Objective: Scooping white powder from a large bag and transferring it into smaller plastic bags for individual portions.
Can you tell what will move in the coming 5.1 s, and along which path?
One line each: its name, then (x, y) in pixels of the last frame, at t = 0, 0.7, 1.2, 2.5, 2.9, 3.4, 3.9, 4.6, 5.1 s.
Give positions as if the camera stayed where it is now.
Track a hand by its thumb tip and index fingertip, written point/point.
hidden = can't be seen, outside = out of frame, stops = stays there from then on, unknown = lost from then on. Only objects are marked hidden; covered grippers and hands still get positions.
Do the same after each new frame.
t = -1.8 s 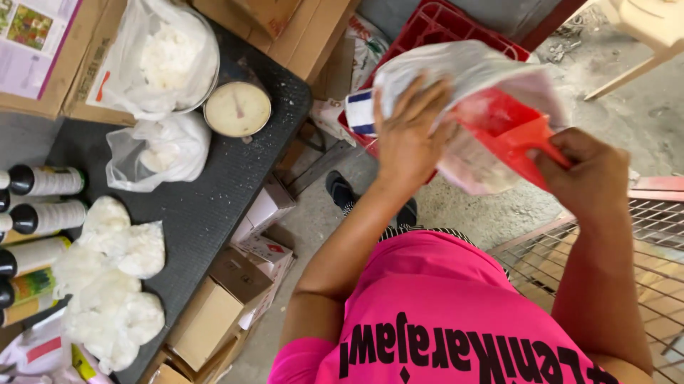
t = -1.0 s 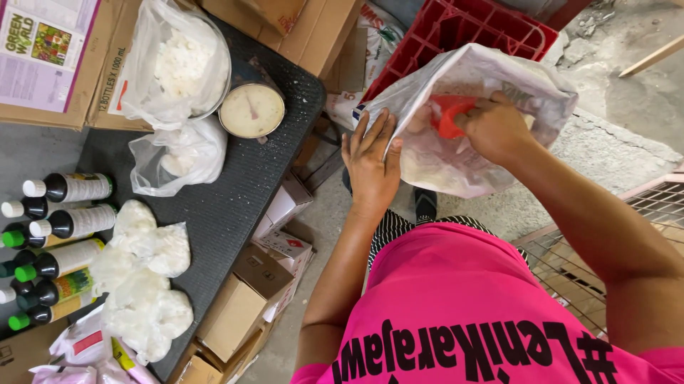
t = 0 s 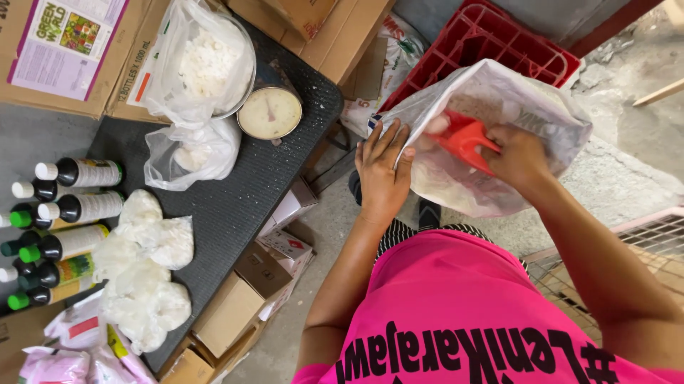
red plastic scoop: (463, 139) (455, 133) (219, 86) (191, 68) (325, 81) (494, 148) (434, 162) hidden hidden
small plastic bag of white powder: (201, 64) (201, 64) (201, 64) (201, 64) (201, 64) (201, 64) (201, 64) (198, 73) (181, 89)
large white sack of powder: (492, 137) (459, 138) stops
left hand: (413, 149)/(408, 129) (325, 140)/(311, 118) (188, 155)/(152, 144) (161, 157)/(121, 146) (270, 157)/(231, 134) (404, 167)/(376, 133) (355, 170)/(318, 146) (180, 131)/(153, 115) (91, 131)/(69, 109)
right hand: (482, 151)/(487, 138) (501, 133)/(505, 130) (252, 80)/(261, 62) (228, 63)/(235, 57) (371, 92)/(380, 86) (535, 152)/(546, 148) (464, 131)/(459, 116) (180, 66)/(171, 30) outside

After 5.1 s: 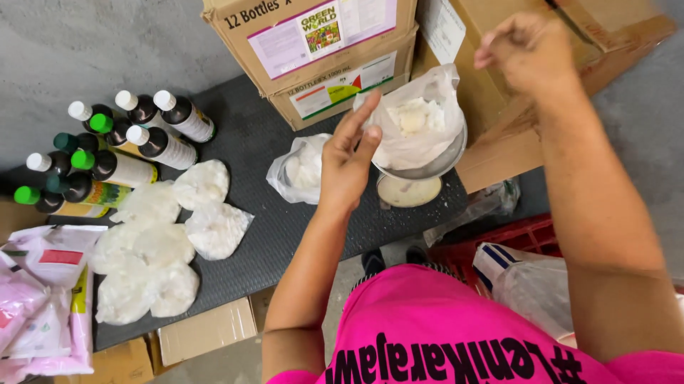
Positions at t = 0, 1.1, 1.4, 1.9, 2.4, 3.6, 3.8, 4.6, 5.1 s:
small plastic bag of white powder: (415, 123) (434, 122) (429, 129) (425, 129) (419, 136) (414, 127) (417, 129) (421, 131) (422, 134)
left hand: (379, 130)/(373, 98) (440, 176)/(362, 117) (446, 140)/(414, 103) (391, 121)/(391, 111) (397, 115)/(409, 110) (439, 130)/(415, 142) (424, 123)/(419, 141) (408, 114)/(418, 124) (416, 117)/(421, 125)
right hand: (487, 45)/(486, 46) (520, 125)/(506, 40) (465, 147)/(455, 100) (456, 99)/(440, 82) (428, 116)/(424, 96) (433, 133)/(423, 124) (436, 140)/(428, 139) (445, 129)/(451, 117) (436, 134)/(442, 123)

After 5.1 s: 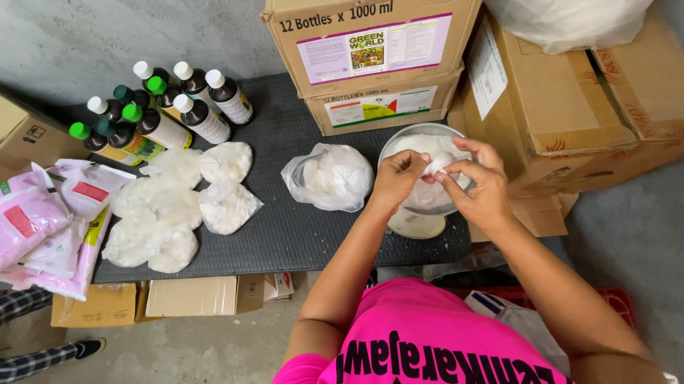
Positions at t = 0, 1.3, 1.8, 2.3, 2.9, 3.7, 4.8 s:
left hand: (426, 157)/(430, 165) (432, 173)/(432, 134) (427, 162)/(428, 150) (442, 189)/(460, 168) (423, 156)/(425, 151) (432, 155)/(428, 152) (404, 158)/(401, 147)
right hand: (438, 178)/(446, 170) (444, 170)/(439, 164) (435, 176)/(443, 169) (443, 185)/(436, 175) (432, 168)/(443, 161) (442, 163)/(440, 150) (450, 148)/(448, 142)

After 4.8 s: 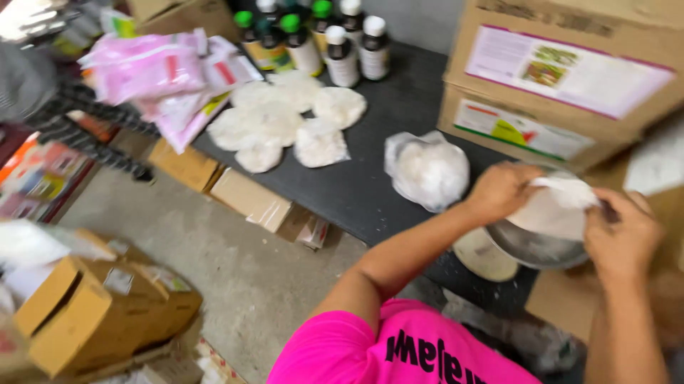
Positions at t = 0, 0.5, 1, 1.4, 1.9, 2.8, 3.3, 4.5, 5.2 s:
small plastic bag of white powder: (556, 208) (435, 176) (311, 178) (304, 166) (303, 151) (321, 153) stops
empty translucent plastic bag: hidden hidden hidden hidden hidden hidden hidden (433, 166) (452, 162)
left hand: (541, 189)/(543, 178) (417, 152)/(418, 147) (298, 174)/(298, 167) (290, 152)/(293, 148) (309, 153)/(307, 137) (424, 139)/(438, 132) (456, 175)/(459, 172) (430, 166)/(431, 160) (407, 135)/(411, 136)
right hand: (594, 207)/(596, 201) (478, 158)/(481, 154) (336, 167)/(328, 160) (316, 165)/(314, 159) (316, 172)/(312, 147) (405, 171)/(424, 158) (451, 198)/(463, 179) (435, 172)/(454, 157) (464, 172)/(477, 161)

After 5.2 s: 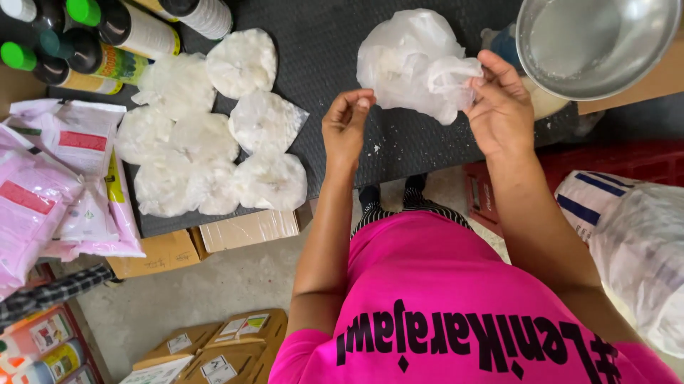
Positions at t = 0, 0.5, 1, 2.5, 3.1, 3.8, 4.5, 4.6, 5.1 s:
empty translucent plastic bag: (451, 83) (523, 90) outside outside outside outside outside outside outside
left hand: (367, 99)/(372, 94) (482, 93)/(476, 53) outside outside outside outside outside outside outside
right hand: (477, 83)/(485, 57) (585, 113)/(613, 74) outside outside outside outside outside outside outside

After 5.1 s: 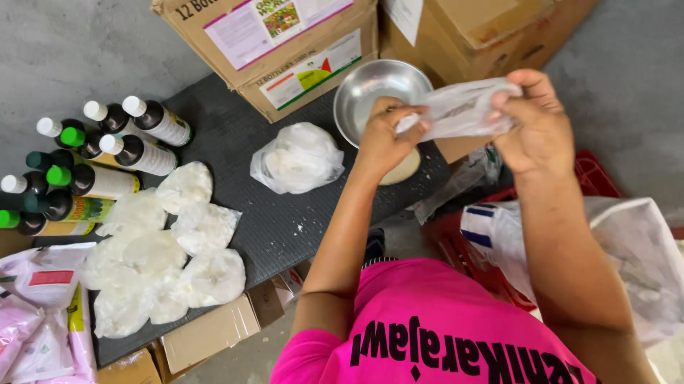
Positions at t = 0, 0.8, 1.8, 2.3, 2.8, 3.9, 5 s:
red plastic scoop: (564, 254) (564, 254) (564, 254) (564, 254) (564, 254) (564, 254) (586, 264)
empty translucent plastic bag: (460, 109) (377, 105) (372, 104) (364, 105) (376, 111) (369, 100) (497, 95)
large white sack of powder: (604, 261) (604, 261) (604, 261) (604, 261) (604, 261) (604, 261) (612, 275)
left hand: (427, 130)/(423, 111) (353, 125)/(338, 97) (340, 132)/(335, 99) (348, 128)/(350, 111) (396, 140)/(393, 137) (396, 158)/(388, 128) (588, 255)/(588, 226)
right hand: (505, 98)/(521, 81) (417, 125)/(407, 83) (380, 144)/(380, 95) (380, 138)/(377, 119) (415, 106)/(422, 105) (405, 119)/(409, 100) (587, 286)/(593, 263)

